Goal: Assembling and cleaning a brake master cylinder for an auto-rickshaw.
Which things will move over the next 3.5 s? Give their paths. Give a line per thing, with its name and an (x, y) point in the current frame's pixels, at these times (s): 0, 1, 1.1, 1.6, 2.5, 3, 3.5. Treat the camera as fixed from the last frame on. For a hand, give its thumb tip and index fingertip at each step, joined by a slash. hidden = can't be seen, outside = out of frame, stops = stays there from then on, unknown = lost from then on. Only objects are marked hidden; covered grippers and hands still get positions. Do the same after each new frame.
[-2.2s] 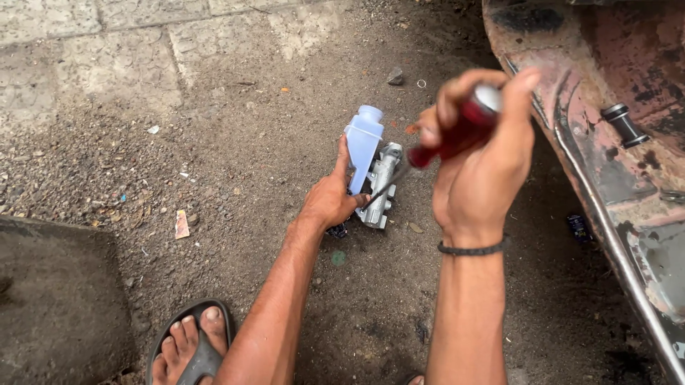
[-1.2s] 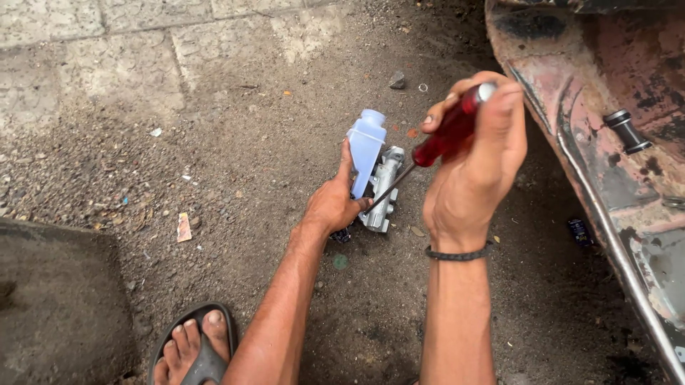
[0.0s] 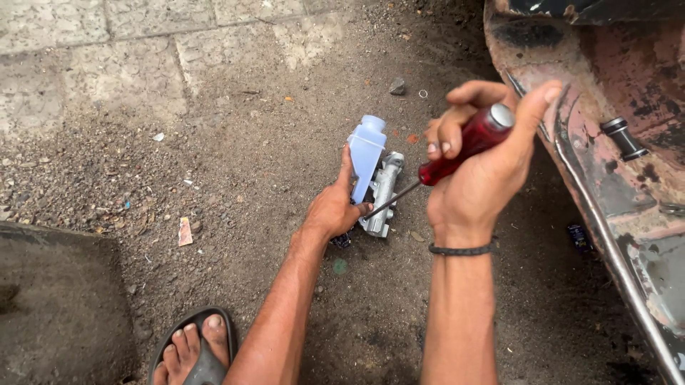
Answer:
red-handled screwdriver: (447, 160) (444, 144) (453, 158) (443, 150) (444, 163) (445, 166) (472, 169)
pale blue plastic fluid reservoir: (366, 153) (366, 151) (364, 151) (365, 150) (361, 157) (358, 156) (349, 156)
left hand: (372, 208)/(340, 145) (371, 207)/(340, 144) (372, 207)/(340, 144) (370, 208)/(338, 144) (368, 212)/(334, 150) (366, 212)/(333, 150) (346, 214)/(334, 184)
right hand: (543, 104)/(460, 113) (544, 84)/(470, 97) (551, 81)/(467, 92) (550, 93)/(471, 106) (518, 95)/(461, 116) (559, 91)/(477, 114) (598, 93)/(500, 141)

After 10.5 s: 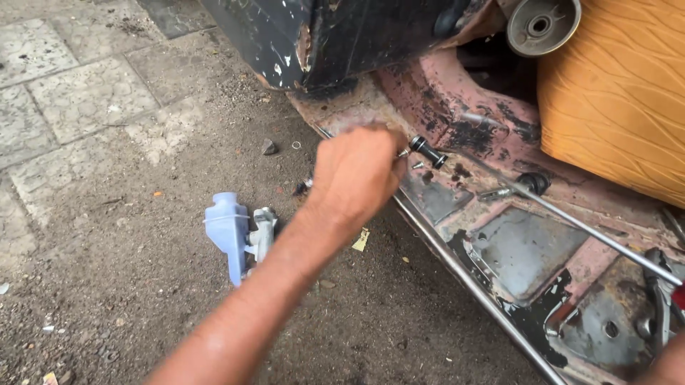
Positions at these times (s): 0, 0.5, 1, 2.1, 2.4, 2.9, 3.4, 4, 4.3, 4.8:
red-handled screwdriver: hidden hidden (503, 302) (456, 375) (466, 298) (467, 273) stops
pale blue plastic fluid reservoir: (227, 230) (227, 230) (230, 247) (273, 261) (265, 236) (229, 204) (201, 272) (187, 262) (190, 244) (185, 286)
silver metal master cylinder body: (262, 235) (262, 235) (262, 235) (257, 302) (262, 286) (250, 272) (253, 314) (243, 345) (314, 322) (318, 311)
dark patterned cleaning rag: (304, 187) (119, 210) (189, 234) (193, 211) (159, 185) (137, 233) (114, 285) (95, 254) (87, 243) (83, 299)
left hand: (394, 157)/(390, 157) (176, 256)/(159, 247) (259, 234)/(216, 227) (259, 274)/(274, 229) (265, 256)/(271, 206) (238, 226)/(237, 163) (203, 321)/(224, 244) (161, 293)/(212, 235) (158, 273)/(199, 224) (173, 304)/(169, 243)

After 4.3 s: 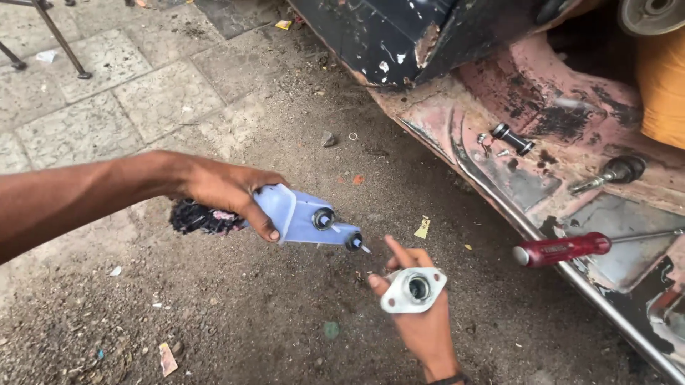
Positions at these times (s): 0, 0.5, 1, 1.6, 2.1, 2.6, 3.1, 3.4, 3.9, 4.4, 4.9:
pale blue plastic fluid reservoir: (300, 218) (273, 259) (274, 256) (276, 247) stops
silver metal master cylinder body: (412, 290) (414, 280) (418, 277) (436, 242) (504, 215) outside outside (642, 263) (418, 175) (339, 172) (346, 175)
dark patterned cleaning rag: (203, 218) (184, 270) hidden hidden (391, 193) (402, 129) (349, 215) (380, 301) (358, 263) (427, 273) (371, 191)
left hand: (267, 244)/(285, 204) (260, 276)/(246, 223) (335, 300)/(361, 240) (392, 291)/(387, 253) (525, 217)/(496, 232) (579, 61)/(519, 110) (468, 202)/(446, 194) (517, 326)/(531, 182) (436, 232)/(439, 204) (356, 172)/(346, 170) (344, 198)/(320, 194)
right hand: (365, 283)/(381, 241) (371, 271)/(388, 236) (359, 267)/(384, 221) (417, 259)/(418, 229) (467, 227)/(543, 153) (683, 95)/outside outside (672, 278)/(626, 227) (425, 247)/(364, 220) (411, 286)/(426, 251) (380, 210)/(397, 185)

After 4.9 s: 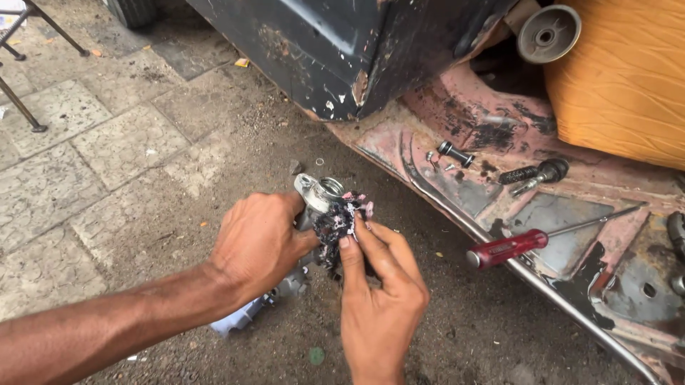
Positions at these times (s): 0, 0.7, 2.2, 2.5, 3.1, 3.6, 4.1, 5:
silver metal master cylinder body: (312, 214) (324, 279) (296, 281) (317, 301) (323, 245) (364, 253) (353, 258) (306, 248)
dark patterned cleaning rag: (340, 225) (376, 246) (360, 273) (361, 255) (313, 243) (272, 232) (281, 214) (272, 218)
left hand: (316, 232)/(293, 231) (305, 299)/(307, 257) (324, 255)/(306, 271) (347, 259)/(336, 283) (342, 216)/(331, 238) (297, 224)/(293, 213) (286, 222)/(302, 206) (310, 205)/(317, 225)
right hand: (351, 242)/(365, 215) (401, 254)/(400, 235) (373, 276)/(364, 273) (349, 288)/(355, 261) (296, 295)/(341, 262) (334, 304)/(336, 271) (340, 313)/(326, 278) (327, 297)/(326, 257)

